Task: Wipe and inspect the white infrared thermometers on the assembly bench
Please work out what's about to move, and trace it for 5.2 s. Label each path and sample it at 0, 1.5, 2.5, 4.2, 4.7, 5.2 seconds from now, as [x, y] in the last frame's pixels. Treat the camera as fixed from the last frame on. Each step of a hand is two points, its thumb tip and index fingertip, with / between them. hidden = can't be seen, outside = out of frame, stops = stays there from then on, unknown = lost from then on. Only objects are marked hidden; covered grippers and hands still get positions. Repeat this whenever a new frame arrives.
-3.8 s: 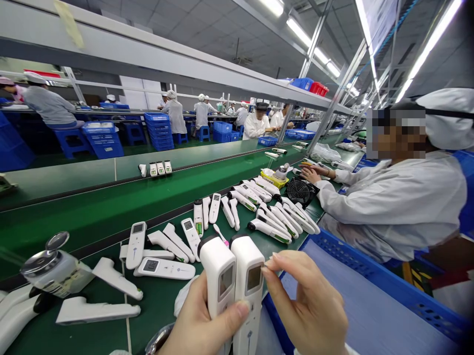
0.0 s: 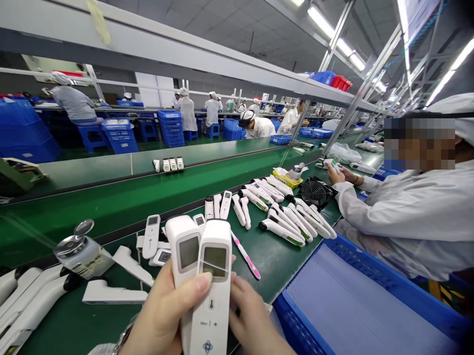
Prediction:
white infrared thermometer: [185, 281] [207, 285] [219, 295] [187, 320] stops
white infrared thermometer: [212, 294] [229, 294] [244, 305] [219, 303] stops
white wiping cloth: hidden [260, 282] hidden hidden [246, 277] [246, 277]
left hand: [216, 265]/[214, 249] [230, 260]/[227, 252] [242, 274]/[246, 264] [103, 342]/[114, 331] unknown
right hand: [233, 294]/[231, 299] [267, 274]/[259, 254] [260, 266]/[249, 246] unknown

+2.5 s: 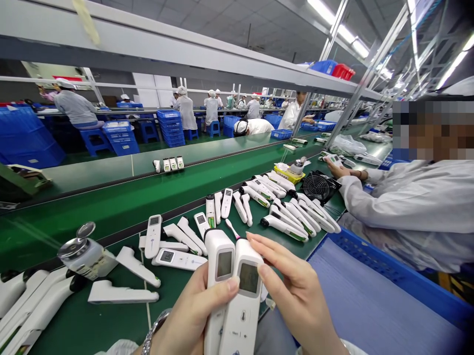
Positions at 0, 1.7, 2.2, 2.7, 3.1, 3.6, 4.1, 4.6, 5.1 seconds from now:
white infrared thermometer: [218, 294] [190, 318] stops
white infrared thermometer: [244, 304] [222, 301] stops
small piece of masking tape: [270, 302] [270, 302] [270, 302] [274, 303] [278, 306] [276, 306] [275, 309] [269, 300] [262, 290]
left hand: [240, 273]/[245, 263] [107, 343]/[118, 331] unknown

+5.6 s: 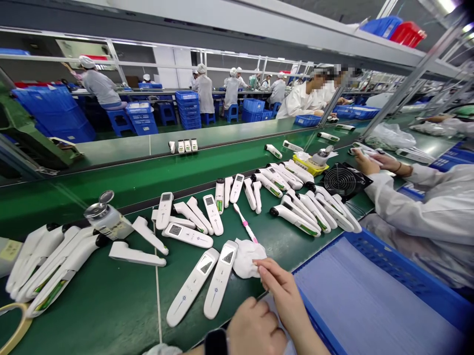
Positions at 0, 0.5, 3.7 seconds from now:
left hand: [286, 328]/[278, 336] [222, 272]/[231, 261] [194, 311]/[198, 257]
right hand: [260, 268]/[252, 264] [238, 270]/[228, 255] [211, 219]/[212, 212]

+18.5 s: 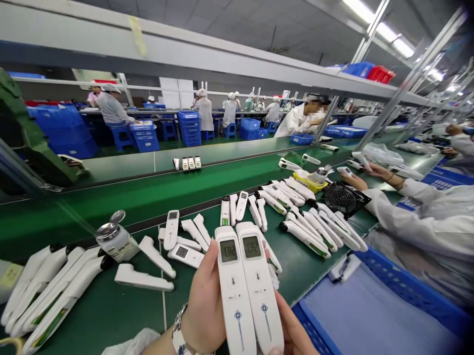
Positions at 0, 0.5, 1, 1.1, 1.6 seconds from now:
white infrared thermometer: [260, 288] [262, 296] [254, 280] [252, 283] [254, 286]
left hand: [221, 239]/[264, 241] [218, 241]/[257, 239] [225, 244]/[239, 232] [229, 245]/[241, 236] [237, 249]/[254, 249]

